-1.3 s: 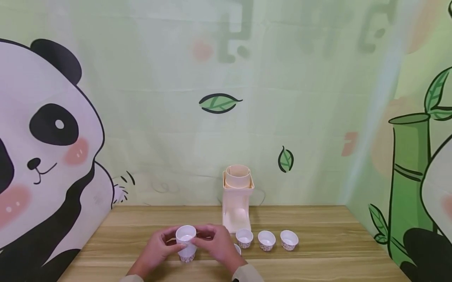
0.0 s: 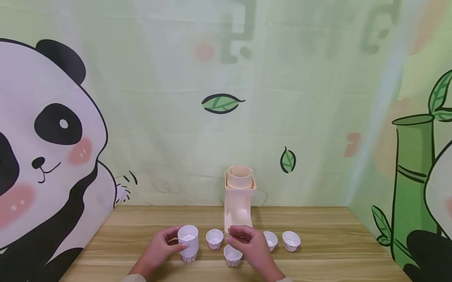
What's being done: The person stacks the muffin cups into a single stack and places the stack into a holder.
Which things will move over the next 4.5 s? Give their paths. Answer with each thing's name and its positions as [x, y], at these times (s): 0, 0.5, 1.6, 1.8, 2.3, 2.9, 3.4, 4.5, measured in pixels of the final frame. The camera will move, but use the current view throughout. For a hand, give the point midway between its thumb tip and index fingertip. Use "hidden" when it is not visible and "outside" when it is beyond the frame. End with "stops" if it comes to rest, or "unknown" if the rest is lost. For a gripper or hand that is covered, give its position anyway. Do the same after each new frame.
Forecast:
right hand: [226, 227] [242, 229] [278, 225] [281, 224] [286, 226] [282, 228] stops

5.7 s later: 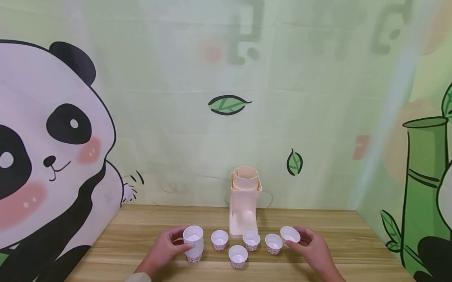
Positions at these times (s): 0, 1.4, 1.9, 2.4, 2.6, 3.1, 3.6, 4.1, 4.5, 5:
white patterned muffin cup: [290, 236] [273, 239] [265, 241] [254, 242] [250, 242] [242, 242] [234, 242] [227, 240] [219, 236] [211, 233]
right hand: [281, 227] [265, 230] [258, 232] [248, 232] [245, 232] [238, 232] [231, 232] [225, 229] [218, 227] [210, 223]

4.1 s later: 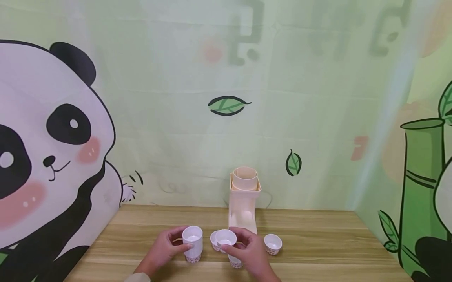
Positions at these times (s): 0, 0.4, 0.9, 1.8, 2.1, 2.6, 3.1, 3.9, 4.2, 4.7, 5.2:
white patterned muffin cup: [226, 240] [218, 237] [210, 233] [198, 229] [196, 228] [193, 228] [192, 232] stops
right hand: [224, 230] [217, 227] [209, 224] [198, 220] [197, 218] [194, 219] [193, 222] stops

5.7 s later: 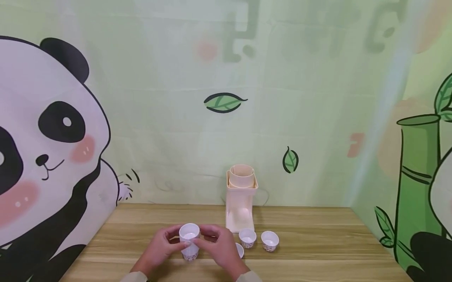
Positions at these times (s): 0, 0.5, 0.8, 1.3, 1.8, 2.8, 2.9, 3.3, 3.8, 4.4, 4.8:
right hand: [196, 226] [209, 230] [218, 232] [233, 232] [250, 228] [262, 229] stops

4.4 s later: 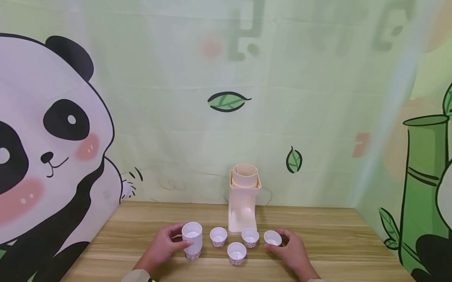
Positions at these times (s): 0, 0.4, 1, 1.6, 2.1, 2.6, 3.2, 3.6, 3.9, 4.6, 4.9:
white patterned muffin cup: [273, 240] [272, 240] [266, 243] [257, 244] [249, 244] [239, 241] [230, 235] [223, 232] [219, 230] [208, 224] [202, 224]
right hand: [264, 230] [263, 231] [259, 233] [249, 234] [242, 233] [235, 230] [226, 226] [221, 222] [217, 220] [207, 215] [202, 215]

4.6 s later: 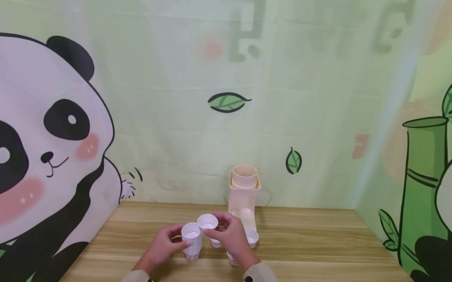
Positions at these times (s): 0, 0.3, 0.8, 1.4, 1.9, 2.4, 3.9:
white patterned muffin cup: [208, 225] [202, 224] [195, 224] [193, 225] [192, 227] [191, 230] [192, 232]
right hand: [206, 216] [201, 215] [195, 215] [194, 215] [193, 218] [192, 220] [192, 222]

